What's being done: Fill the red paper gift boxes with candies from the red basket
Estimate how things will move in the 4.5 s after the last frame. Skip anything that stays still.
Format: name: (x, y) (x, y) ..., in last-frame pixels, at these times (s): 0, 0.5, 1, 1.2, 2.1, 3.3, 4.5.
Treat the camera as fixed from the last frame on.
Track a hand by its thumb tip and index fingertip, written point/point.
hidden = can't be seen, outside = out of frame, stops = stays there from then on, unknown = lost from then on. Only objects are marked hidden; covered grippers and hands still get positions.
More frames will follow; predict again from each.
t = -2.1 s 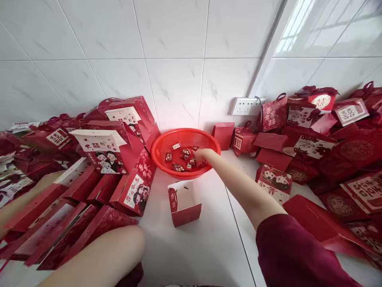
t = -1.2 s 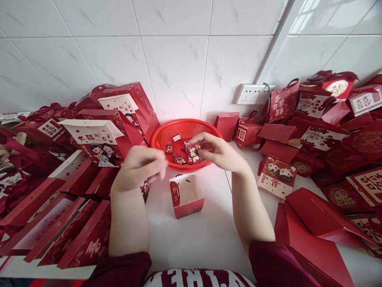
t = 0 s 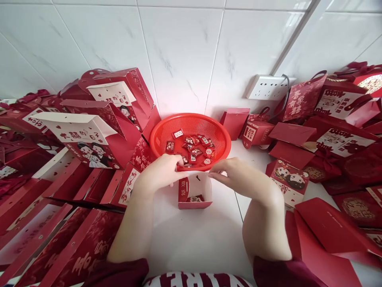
small red gift box with rounded flap: (195, 191) (189, 194) (192, 193) (193, 196) (193, 196) (191, 200) (190, 202)
red wrapped candy with round emblem: hidden hidden hidden hidden (198, 184) (189, 199) (189, 199)
left hand: (194, 173)/(184, 172) (181, 177)/(185, 169) (190, 173)/(181, 177) (188, 175)/(195, 165) (180, 175)/(170, 183) (187, 171)/(175, 175) (198, 153)/(196, 167)
right hand: (210, 173)/(209, 180) (207, 146)/(205, 150) (201, 155)/(202, 153) (202, 152)/(201, 149) (206, 174)/(203, 175) unknown

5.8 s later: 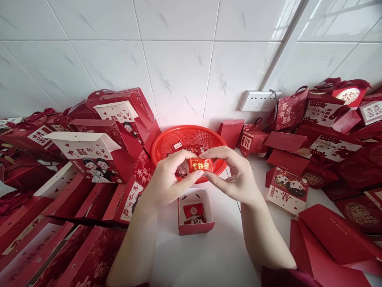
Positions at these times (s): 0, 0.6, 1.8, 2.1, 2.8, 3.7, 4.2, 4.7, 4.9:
small red gift box with rounded flap: (195, 213) (195, 213) (195, 213) (195, 213) (195, 213) (195, 213) (197, 219) (201, 226) (204, 228)
bright red candy with gold lettering: (201, 165) (201, 168) (200, 169) (201, 171) (202, 174) (196, 212) stops
left hand: (202, 171)/(200, 164) (198, 168)/(196, 172) (198, 162)/(198, 183) (195, 158)/(203, 187) (197, 163)/(206, 190) (185, 172)/(180, 188) (186, 199)/(192, 190) (192, 202)/(193, 206) (196, 203)/(194, 212)
right hand: (206, 171)/(204, 159) (205, 177)/(203, 161) (201, 177)/(201, 164) (198, 180)/(199, 168) (200, 186)/(200, 172) (197, 198)/(192, 192) (207, 203)/(207, 203) (218, 207)/(214, 204) (217, 224)/(214, 198)

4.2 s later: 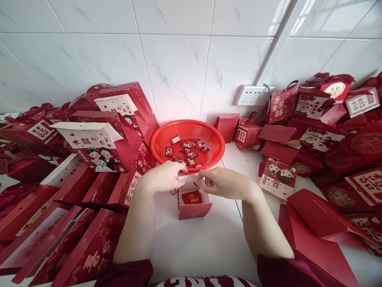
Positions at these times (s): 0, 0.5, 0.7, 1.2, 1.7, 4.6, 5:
small red gift box with rounded flap: (194, 199) (198, 205) (200, 207) (199, 206) (195, 205) hidden hidden
left hand: (184, 184)/(189, 178) (189, 187)/(190, 191) (193, 187)/(191, 196) (201, 208)/(196, 194) (195, 201)/(196, 188) unknown
right hand: (203, 187)/(203, 188) (213, 190)/(210, 189) (212, 205)/(210, 184) (205, 205)/(203, 185) (207, 202)/(198, 193) (206, 203)/(201, 203) (204, 205)/(199, 205)

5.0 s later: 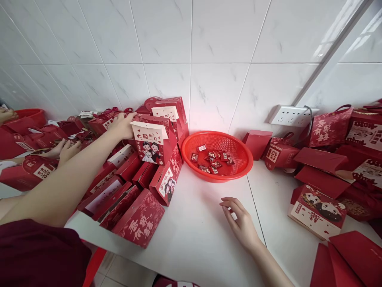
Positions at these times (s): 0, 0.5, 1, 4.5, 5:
plain red gift box with handle slot: (328, 269) (328, 269) (328, 269) (328, 269) (283, 217)
right hand: (226, 208)/(220, 207) (225, 208)/(220, 208) (225, 208)/(220, 209) (301, 225)/(306, 217) (309, 231)/(319, 234)

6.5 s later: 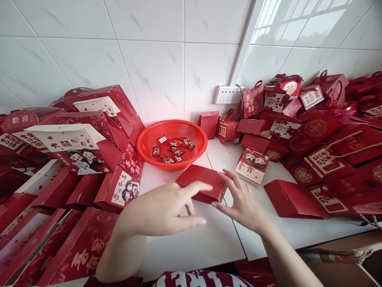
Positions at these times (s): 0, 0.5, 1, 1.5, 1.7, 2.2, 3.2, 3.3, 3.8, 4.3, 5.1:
plain red gift box with handle slot: (203, 183) (183, 184) (185, 186) (184, 177) (186, 169) (186, 159) (185, 166) (186, 166) (185, 167) (190, 192) (189, 183)
left hand: (206, 223)/(210, 195) (184, 176)/(177, 165) unknown
right hand: (214, 202)/(218, 174) (190, 177)/(190, 168) (190, 166)/(197, 175) (195, 156)/(190, 155) (203, 148)/(198, 146) (201, 140)/(197, 142) (198, 159)/(190, 151) (198, 159)/(190, 152) (195, 160)/(191, 156) (187, 180)/(198, 188) (199, 165)/(198, 172)

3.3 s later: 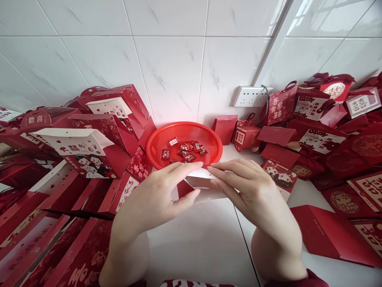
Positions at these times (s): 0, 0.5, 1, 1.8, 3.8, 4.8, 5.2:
plain red gift box with handle slot: (200, 184) (199, 186) (203, 212) (201, 198) (206, 191) (197, 188) (196, 192)
red wrapped candy: hidden hidden hidden hidden hidden (188, 150) (202, 161)
left hand: (195, 188)/(204, 164) (194, 188)/(202, 164) (189, 202)/(193, 209) (194, 180)/(193, 189) (196, 149)/(193, 145) (186, 152)/(190, 146) (196, 161)/(199, 154)
right hand: (217, 180)/(208, 170) (213, 181)/(208, 176) (200, 200)/(213, 211) (214, 179)/(212, 187) (215, 181)/(212, 184) (202, 167)/(204, 167) (208, 164)/(204, 161)

